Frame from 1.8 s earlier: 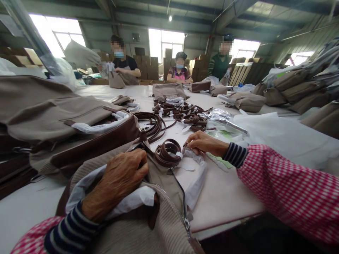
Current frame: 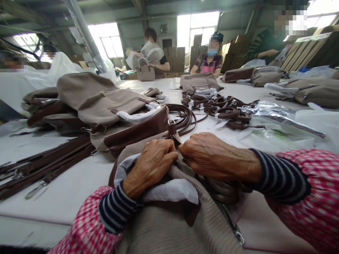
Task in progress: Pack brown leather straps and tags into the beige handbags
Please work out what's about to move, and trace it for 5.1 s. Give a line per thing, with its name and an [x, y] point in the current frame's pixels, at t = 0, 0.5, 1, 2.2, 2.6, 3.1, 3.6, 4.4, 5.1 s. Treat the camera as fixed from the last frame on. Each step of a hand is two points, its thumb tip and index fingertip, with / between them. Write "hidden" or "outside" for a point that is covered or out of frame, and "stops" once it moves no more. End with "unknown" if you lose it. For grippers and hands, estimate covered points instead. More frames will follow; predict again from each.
beige handbag with wrapped handles: [172, 208] [172, 208] [172, 208] [171, 210] [168, 205] [167, 205] [166, 204] [167, 204] [169, 206]
coiled brown leather strap: [221, 186] [221, 187] [220, 186] [216, 179] [215, 182] [214, 183] [214, 182] [214, 183] [218, 184]
left hand: [174, 153]/[171, 160] [174, 153]/[171, 160] [173, 152]/[171, 160] [173, 161]/[173, 155] [175, 167]/[175, 167] [178, 173]/[175, 162] [170, 165]/[169, 170] [169, 165]/[169, 167] [166, 164]/[172, 164]
right hand: [189, 158]/[190, 161] [189, 159]/[190, 161] [189, 159]/[188, 162] [187, 157]/[187, 162] [184, 160]/[183, 163] [185, 160]/[182, 162] [187, 161]/[185, 166] [187, 162]/[185, 165] [189, 166]/[188, 165]

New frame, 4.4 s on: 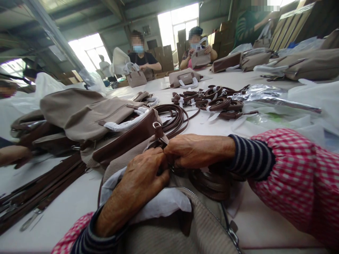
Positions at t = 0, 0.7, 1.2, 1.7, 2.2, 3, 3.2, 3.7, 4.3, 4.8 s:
beige handbag with wrapped handles: [165, 212] [167, 214] [165, 215] [166, 220] [165, 221] [163, 216] [163, 214] [163, 210] stops
coiled brown leather strap: [210, 182] [213, 183] [211, 181] [211, 178] [204, 175] [209, 168] stops
left hand: [164, 169]/[163, 172] [160, 169]/[165, 168] [164, 166]/[167, 168] [167, 158]/[163, 165] [163, 150]/[164, 155] [167, 157]/[167, 163] [166, 154]/[165, 160] [164, 151]/[163, 158] stops
right hand: [181, 163]/[179, 167] [183, 168]/[182, 167] [181, 168]/[175, 164] [175, 157]/[177, 160] [169, 159]/[174, 160] [184, 156]/[186, 156] [189, 141]/[196, 143] [157, 138]/[167, 137] [156, 144]/[166, 150] [158, 146]/[168, 152]

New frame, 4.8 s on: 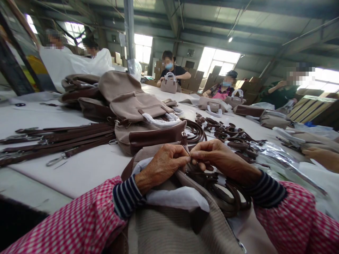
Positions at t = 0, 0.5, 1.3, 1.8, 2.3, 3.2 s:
beige handbag with wrapped handles: [177, 210] [179, 210] [176, 211] [177, 213] [178, 217] [194, 227]
left hand: [190, 160]/[189, 166] [188, 163]/[187, 169] [186, 164]/[185, 170] [185, 163]/[184, 170] [186, 164]/[183, 170] [216, 224]/[218, 219]
right hand: [191, 154]/[193, 162] [191, 157]/[194, 165] [189, 160]/[194, 168] [188, 160]/[193, 167] [189, 162]/[193, 164] [222, 200]/[219, 188]

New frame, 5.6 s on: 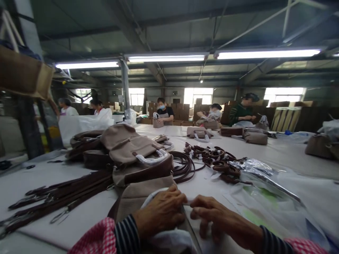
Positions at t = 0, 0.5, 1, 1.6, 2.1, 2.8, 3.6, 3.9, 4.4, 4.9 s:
beige handbag with wrapped handles: [156, 219] [174, 159] [185, 124] [183, 136] stops
beige handbag with wrapped handles: [133, 150] [133, 150] [135, 151] [127, 127] [125, 226] outside outside [171, 253] outside [174, 240]
left hand: [178, 217]/[186, 209] [138, 161]/[142, 158] [134, 165]/[134, 158] [118, 118]/[114, 120] [137, 138]/[132, 140] [157, 204]/[159, 192] [176, 181]/[180, 184] [185, 166]/[183, 171] [186, 186]/[182, 182] [182, 177]/[179, 183]

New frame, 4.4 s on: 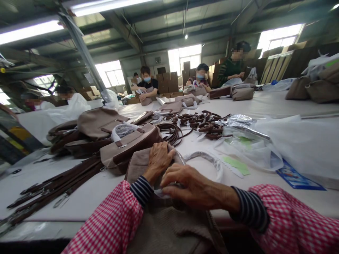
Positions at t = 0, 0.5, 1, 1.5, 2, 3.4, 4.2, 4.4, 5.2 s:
beige handbag with wrapped handles: [167, 205] [168, 189] [167, 190] [169, 194] [169, 202] [168, 191] [163, 192] [164, 193] [158, 191]
left hand: [173, 150]/[169, 148] [169, 144]/[167, 149] [168, 141]/[166, 148] [169, 142]/[167, 150] [170, 144]/[166, 151] [199, 185]/[191, 186] [180, 168]/[174, 176] [178, 165]/[172, 175] [168, 158]/[172, 159]
right hand: [165, 190]/[165, 192] [178, 149]/[171, 147] [174, 145]/[173, 147] [179, 143]/[177, 148] [206, 181]/[209, 191] [186, 160]/[181, 155] [179, 158]/[178, 160] [176, 155]/[175, 157] [178, 166]/[179, 167]

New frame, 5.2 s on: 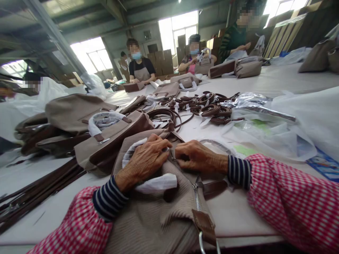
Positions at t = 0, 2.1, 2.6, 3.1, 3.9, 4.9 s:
beige handbag with wrapped handles: [156, 198] [158, 189] [156, 190] [157, 190] [156, 192] [154, 192]
small green tag: hidden [246, 149] [174, 148] hidden hidden hidden
left hand: [167, 152]/[171, 152] [170, 158]/[171, 160] [173, 162]/[173, 169] [171, 160]/[174, 166] [171, 160]/[166, 170] [168, 159]/[164, 166]
right hand: [180, 160]/[181, 163] [258, 149]/[257, 155] [177, 151]/[176, 152] [172, 151]/[172, 151] [178, 156]/[177, 159] [190, 173]/[181, 169]

